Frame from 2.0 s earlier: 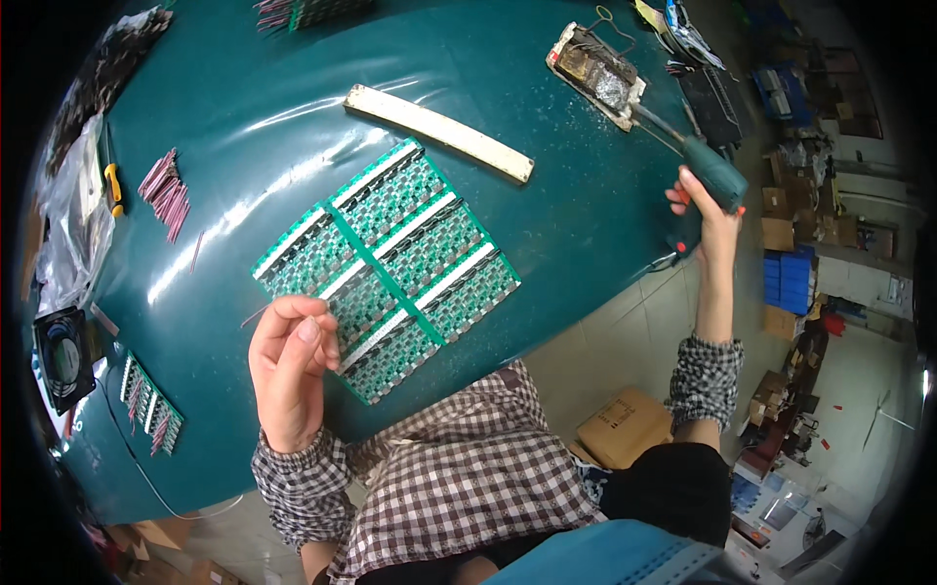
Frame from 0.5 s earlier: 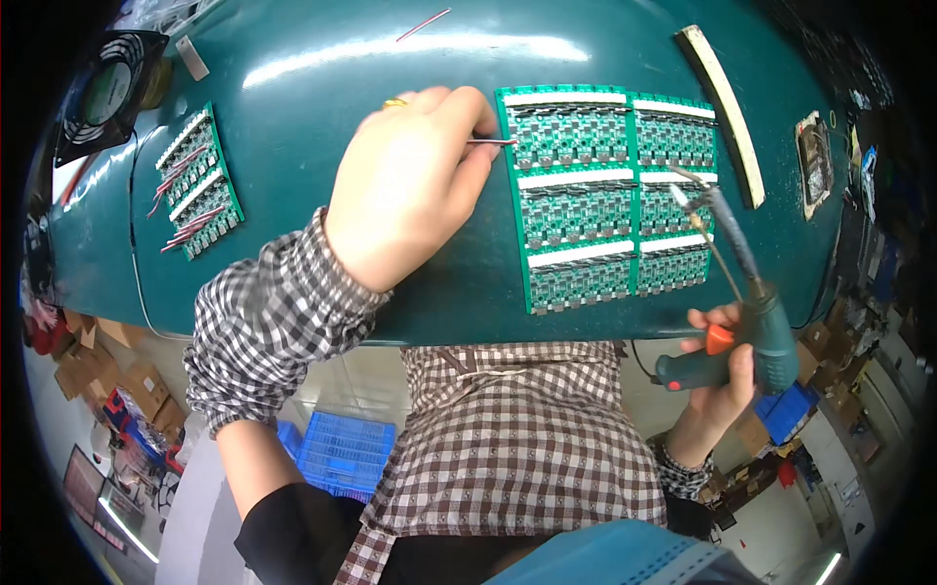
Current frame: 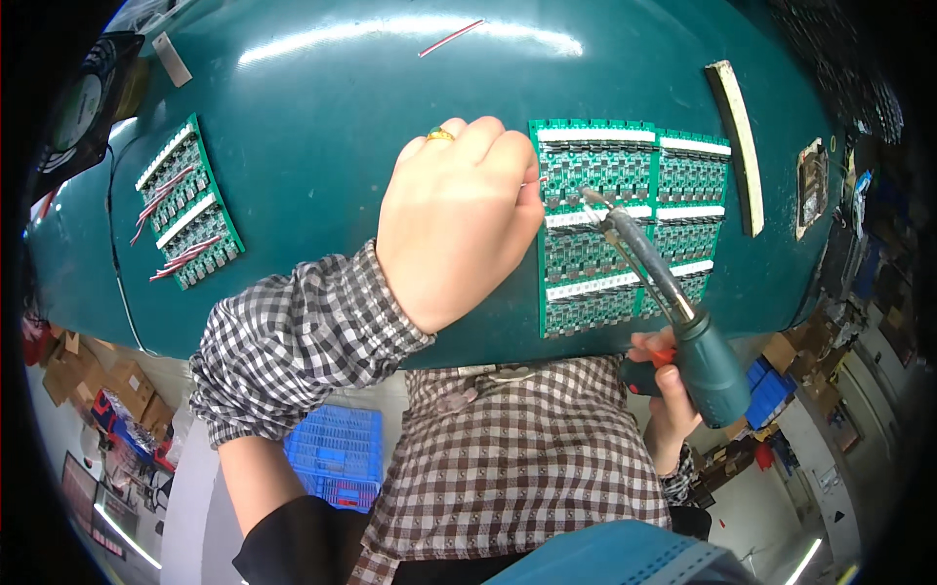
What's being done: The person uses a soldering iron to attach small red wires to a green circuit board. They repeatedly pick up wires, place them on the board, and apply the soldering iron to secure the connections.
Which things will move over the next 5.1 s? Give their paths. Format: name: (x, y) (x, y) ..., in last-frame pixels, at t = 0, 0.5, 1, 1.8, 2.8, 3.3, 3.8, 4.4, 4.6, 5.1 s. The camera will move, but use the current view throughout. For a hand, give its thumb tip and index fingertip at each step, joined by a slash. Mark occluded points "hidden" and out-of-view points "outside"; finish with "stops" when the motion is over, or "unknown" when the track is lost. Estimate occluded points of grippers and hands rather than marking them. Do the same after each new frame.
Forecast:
green soldering gun: (703, 355) (695, 356) (681, 358) (679, 358) (684, 362) (683, 364) (689, 365) (697, 367) (702, 364) (714, 345)
right hand: (662, 370)/(664, 320) (636, 369)/(655, 327) (614, 369)/(637, 339) (610, 366)/(639, 336) (614, 368)/(640, 339) (613, 371)/(649, 335) unknown

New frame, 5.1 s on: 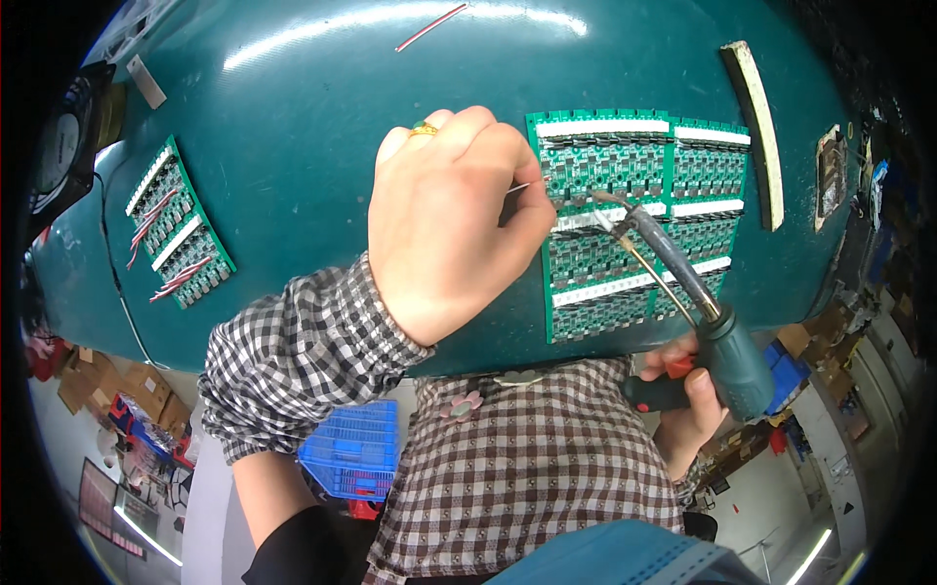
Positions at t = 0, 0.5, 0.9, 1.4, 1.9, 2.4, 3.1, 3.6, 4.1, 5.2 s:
green soldering gun: (729, 351) (764, 330) (770, 323) (775, 305) (773, 301) (774, 301) (778, 306) (836, 312) (835, 303) (819, 333)
short red and white wire: (520, 187) (509, 190) (521, 184) (527, 185) (528, 187) (530, 188) (545, 188) (505, 185) stops
left hand: (516, 186)/(517, 181) (512, 188)/(512, 181) (496, 197)/(519, 173) (482, 243)/(532, 198) (481, 250)/(534, 200) (483, 253)/(542, 207) (528, 222)/(538, 196) (414, 155)/(403, 119) (410, 154)/(399, 121) (427, 14)/(410, 11)
right hand: (694, 379)/(687, 324) (749, 352)/(725, 312) (762, 342)/(735, 306) (765, 323)/(743, 287) (765, 320)/(741, 292) (767, 320)/(742, 292) (778, 319)/(748, 314) (828, 301)/(818, 292) (824, 288)/(819, 286) (811, 341)/(797, 303)

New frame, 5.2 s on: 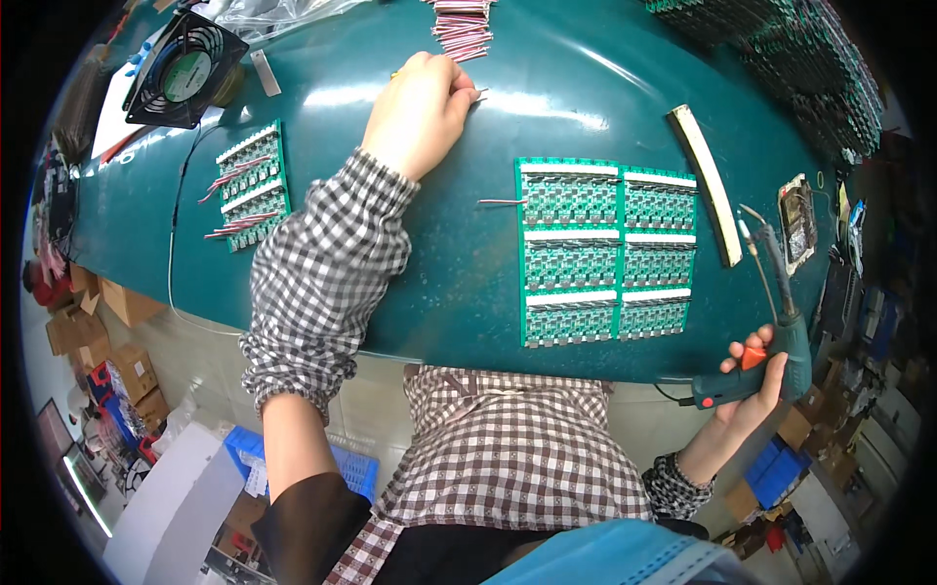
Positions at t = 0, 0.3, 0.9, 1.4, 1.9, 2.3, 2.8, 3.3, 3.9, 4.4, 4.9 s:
green soldering gun: (791, 348) (771, 326) (740, 311) (727, 308) (720, 298) (718, 296) (727, 307) (724, 303) (711, 296) (705, 291) (701, 290)
short red and white wire: (477, 94) (466, 135) (472, 185) (484, 196) (538, 200) (514, 206) (504, 202) (512, 208) stops
left hand: (466, 89)/(456, 86) (455, 143)/(453, 134) (453, 202)/(466, 192) (467, 198)/(465, 187) (521, 196)/(518, 191) (527, 199)/(523, 194) (521, 197)/(515, 192) (521, 202)/(518, 194) stops
right hand: (783, 357)/(765, 327) (761, 340)/(734, 313) (731, 330)/(699, 306) (723, 327)/(688, 311) (726, 313)/(683, 303) (727, 310)/(683, 305) (727, 321)/(686, 316) (716, 324)/(683, 311) (698, 313)/(671, 305) (686, 314)/(665, 302) (683, 310)/(663, 301)

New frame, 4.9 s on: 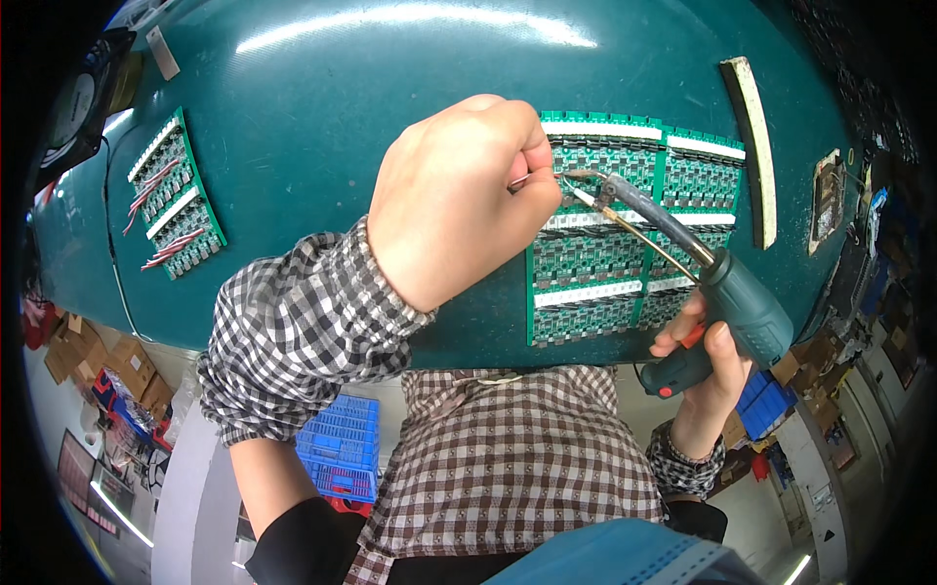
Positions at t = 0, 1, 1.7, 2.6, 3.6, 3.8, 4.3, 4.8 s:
green soldering gun: (739, 295) (745, 302) (742, 310) (736, 307) (737, 308) (741, 313) (738, 318) (735, 318)
right hand: (719, 322)/(692, 294) (724, 326)/(696, 298) (709, 339)/(694, 301) (701, 337)/(690, 296) (698, 337)/(689, 298) (709, 339)/(693, 300) (703, 345)/(689, 307) (697, 347)/(688, 306)

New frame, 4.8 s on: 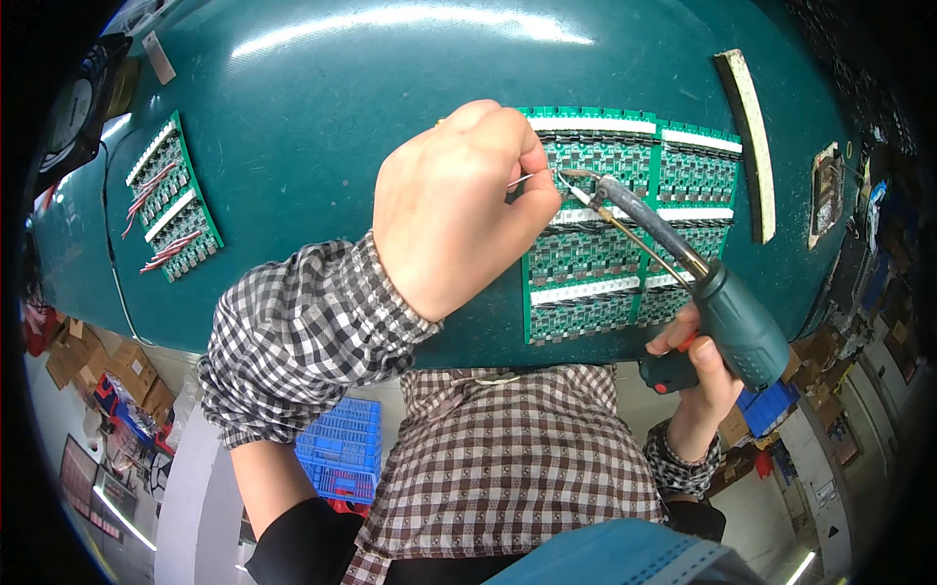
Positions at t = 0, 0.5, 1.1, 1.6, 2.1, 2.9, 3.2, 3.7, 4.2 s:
green soldering gun: (735, 313) (733, 312) (742, 313) (772, 306) (773, 292) (764, 302) (758, 303) (790, 310) (787, 315)
large green circuit board panel: (631, 225) (631, 225) (631, 225) (631, 225) (631, 225) (610, 218) (605, 210) (623, 217) (623, 217)
short red and white wire: (521, 178) (521, 179) (520, 178) (521, 180) (533, 172) (521, 158) stops
short red and white wire: hidden hidden hidden hidden hidden hidden hidden outside (461, 5)
left hand: (524, 173)/(521, 169) (521, 174)/(519, 169) (523, 173)/(517, 168) (521, 175)/(517, 166) (514, 241)/(554, 188) (557, 328)/(624, 285) (551, 315)/(623, 279) outside (430, 7)/(415, 1)
right hand: (697, 343)/(687, 301) (697, 339)/(686, 298) (708, 340)/(695, 298) (759, 326)/(727, 295) (770, 312)/(734, 287) (761, 317)/(730, 289) (754, 319)/(725, 292) (783, 324)/(752, 290) (779, 331)/(746, 296)

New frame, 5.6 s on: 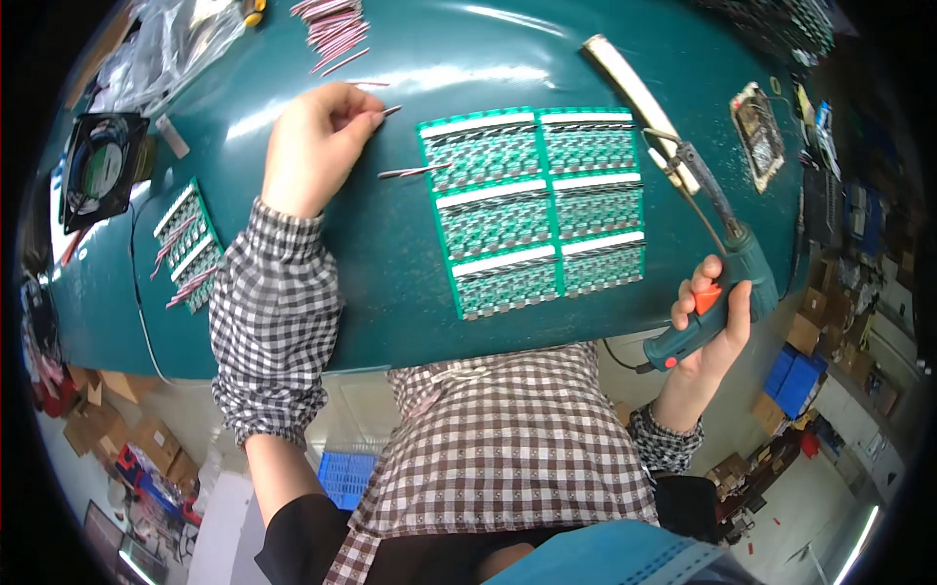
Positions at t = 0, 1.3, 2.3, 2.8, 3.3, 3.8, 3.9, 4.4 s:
green soldering gun: (747, 266) (700, 246) (683, 255) (670, 257) (663, 258) stops
short red and white wire: (388, 111) (439, 180) (447, 176) (448, 175) (448, 175) (449, 174) (448, 174) hidden
left hand: (372, 117)/(370, 112) (446, 172)/(440, 166) stops
right hand: (749, 281)/(710, 263) (692, 268)/(655, 250) (655, 283)/(640, 252) (626, 289)/(628, 252) (622, 284)/(621, 256) (617, 284)/(622, 249) stops

